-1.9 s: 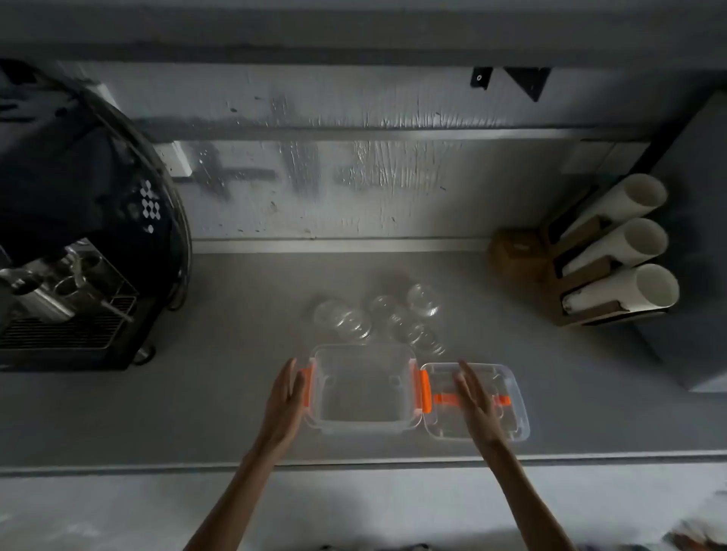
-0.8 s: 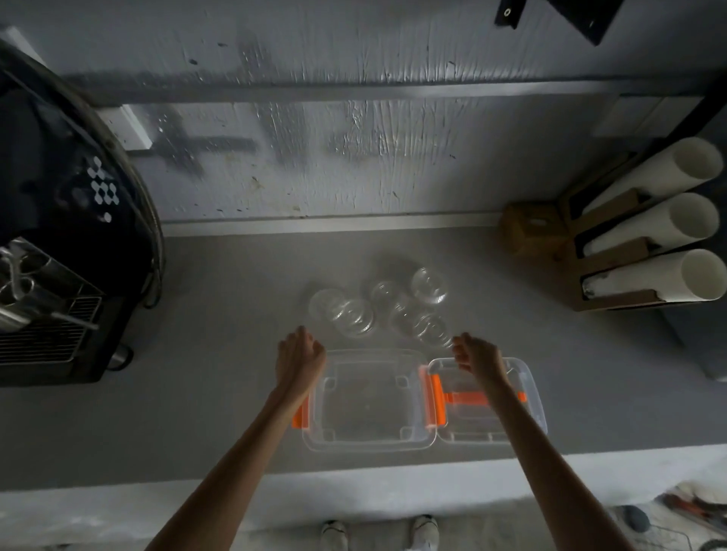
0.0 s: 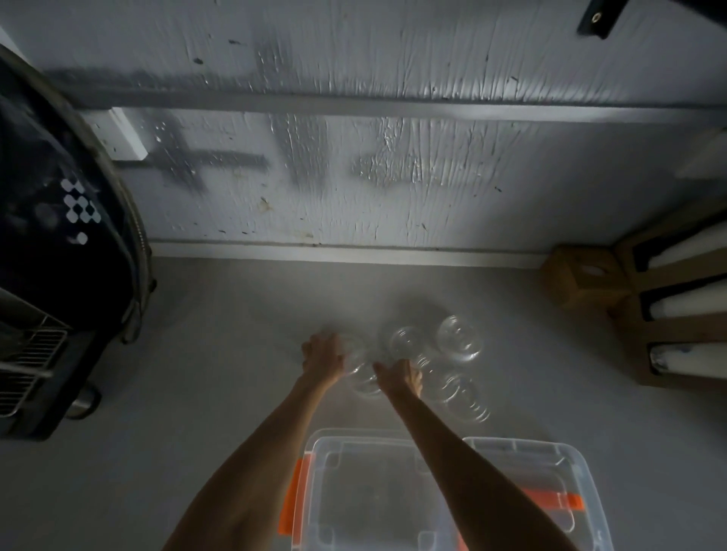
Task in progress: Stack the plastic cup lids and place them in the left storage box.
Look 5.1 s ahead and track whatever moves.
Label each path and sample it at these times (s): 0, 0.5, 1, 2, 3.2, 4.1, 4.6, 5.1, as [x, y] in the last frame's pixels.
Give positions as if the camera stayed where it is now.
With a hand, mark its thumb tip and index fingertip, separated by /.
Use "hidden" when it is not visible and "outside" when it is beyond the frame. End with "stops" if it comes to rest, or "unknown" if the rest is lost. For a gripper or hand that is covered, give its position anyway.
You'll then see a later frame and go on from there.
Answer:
stack of clear cup lids: [357, 367] [360, 366] [358, 360] [349, 351] [206, 490] [185, 508] [355, 470] [354, 484]
left hand: [348, 355]/[341, 345] [365, 375]/[345, 343] [349, 377]/[345, 346] [343, 367]/[339, 346] [188, 510]/[178, 480] [137, 525]/[150, 504] [316, 470]/[322, 432] [298, 487]/[298, 446]
right hand: [373, 362]/[392, 371] [362, 374]/[374, 360] [380, 378]/[374, 343] [350, 370]/[363, 341] [207, 483]/[216, 460] [199, 507]/[181, 507] [367, 500]/[362, 486] [372, 483]/[372, 480]

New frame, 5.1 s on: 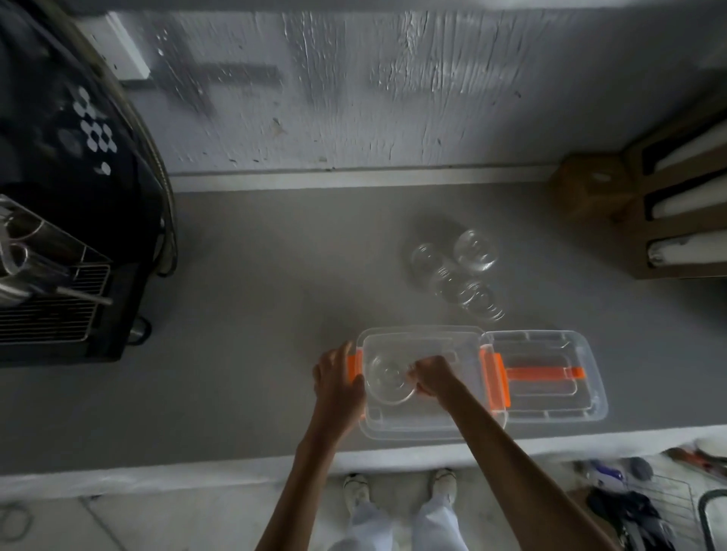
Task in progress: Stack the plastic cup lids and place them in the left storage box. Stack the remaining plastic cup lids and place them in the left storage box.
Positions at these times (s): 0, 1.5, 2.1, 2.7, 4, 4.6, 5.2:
stack of clear cup lids: [457, 284] [457, 284] [462, 287] [457, 294] [436, 272] [433, 278] [436, 268]
left hand: [357, 373]/[350, 344] [412, 381]/[402, 370] [451, 251]/[438, 239] [429, 269]/[424, 252] [434, 279]/[428, 267] [422, 285]/[426, 271] [434, 270]/[428, 258]
right hand: [411, 372]/[409, 371] [433, 349]/[422, 362] [503, 288]/[505, 298] [474, 295]/[483, 296] [447, 279]/[451, 263] [450, 293]/[443, 265] [453, 284]/[451, 268]

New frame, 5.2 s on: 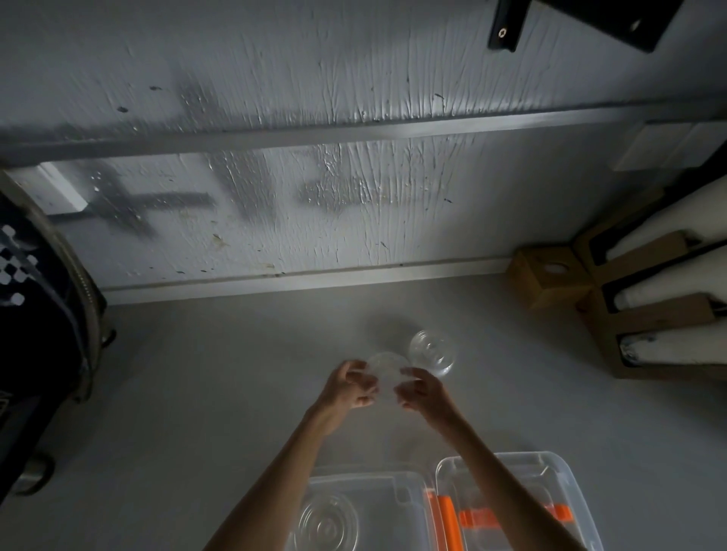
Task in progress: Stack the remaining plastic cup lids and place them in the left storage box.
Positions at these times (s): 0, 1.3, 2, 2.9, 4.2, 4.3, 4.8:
stack of clear cup lids: [386, 377] [328, 536] [336, 531] [332, 523] [321, 523] stops
left hand: [376, 384]/[371, 370] outside/[291, 527] outside/[325, 512] [327, 549]/[327, 518] [395, 350]/[393, 366] [413, 338]/[405, 352] [435, 363]/[420, 356]
right hand: [403, 397]/[401, 377] [351, 544]/[354, 520] [355, 524]/[352, 534] [375, 506]/[354, 525] [470, 366]/[470, 374] [463, 347]/[466, 360] [442, 359]/[444, 356]

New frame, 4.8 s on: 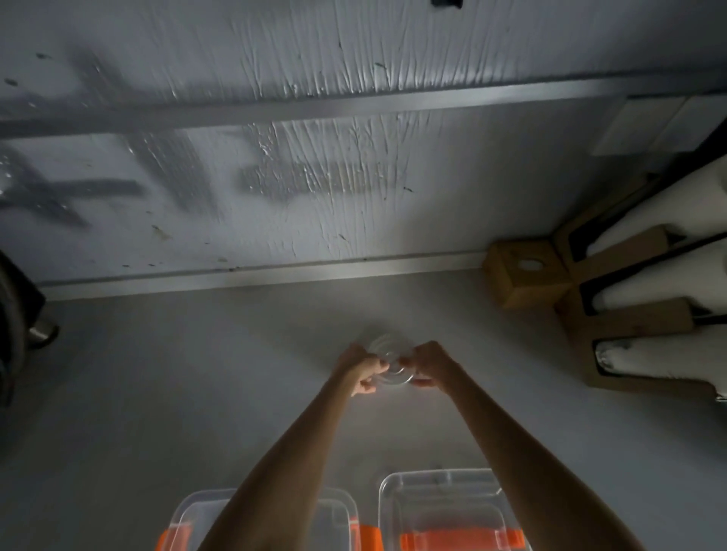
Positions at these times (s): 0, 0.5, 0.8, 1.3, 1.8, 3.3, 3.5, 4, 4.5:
stack of clear cup lids: [391, 360] [470, 423] [466, 431] [460, 422] [473, 419] outside outside outside outside
left hand: [390, 368]/[378, 359] [457, 437]/[448, 408] [443, 454]/[448, 412] [441, 430]/[436, 403] [460, 419]/[450, 392] outside outside outside/[166, 549] outside
right hand: [398, 363]/[404, 360] [481, 439]/[483, 400] [481, 451]/[487, 407] [472, 438]/[475, 419] [502, 417]/[486, 405] outside outside outside/[269, 533] [244, 550]/outside

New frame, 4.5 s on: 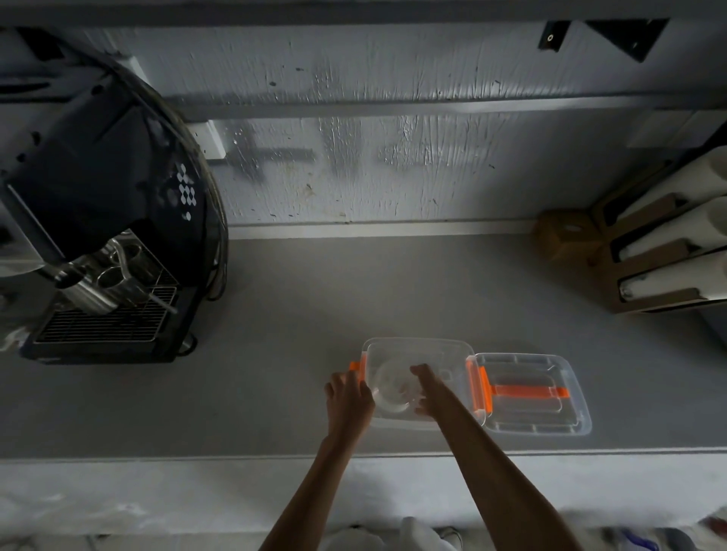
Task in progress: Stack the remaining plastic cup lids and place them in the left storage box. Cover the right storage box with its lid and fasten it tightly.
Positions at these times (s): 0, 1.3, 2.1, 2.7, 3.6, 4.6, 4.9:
clear box lid with orange handle: [530, 393] [530, 393] [530, 393] [529, 392] [573, 412] [418, 445] [417, 378]
left hand: [364, 393]/[364, 377] [400, 385]/[386, 372] [406, 390]/[400, 368] [504, 458]/[520, 429] [537, 440]/[546, 440] [365, 428]/[354, 393] [363, 370]/[358, 350]
right hand: [406, 369]/[407, 377] [413, 369]/[414, 374] [431, 361]/[421, 367] [587, 422]/[576, 415] [642, 462]/[641, 457] [479, 423]/[475, 398] [472, 365]/[478, 349]

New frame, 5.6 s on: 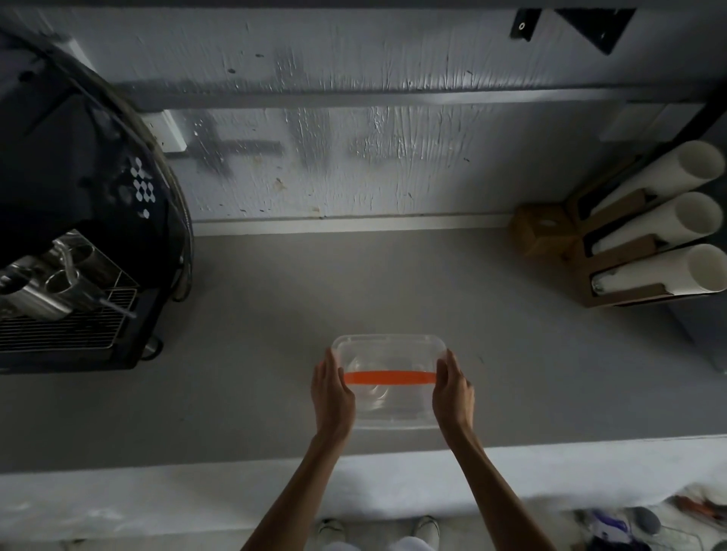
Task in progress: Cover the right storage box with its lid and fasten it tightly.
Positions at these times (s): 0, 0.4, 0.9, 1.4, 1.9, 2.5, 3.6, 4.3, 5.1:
left hand: [336, 373]/[328, 350] [335, 375]/[328, 352] [333, 365]/[314, 346] [367, 354]/[354, 325] [337, 371]/[307, 361] [338, 380]/[335, 374] [343, 373]/[325, 359] [342, 372]/[332, 351] [337, 367]/[327, 369]
right hand: [444, 363]/[446, 350] [444, 363]/[447, 350] [441, 353]/[464, 334] [404, 346]/[415, 320] [459, 364]/[473, 353] [451, 379]/[442, 370] [458, 371]/[444, 374] [443, 376]/[445, 364] [446, 371]/[439, 376]

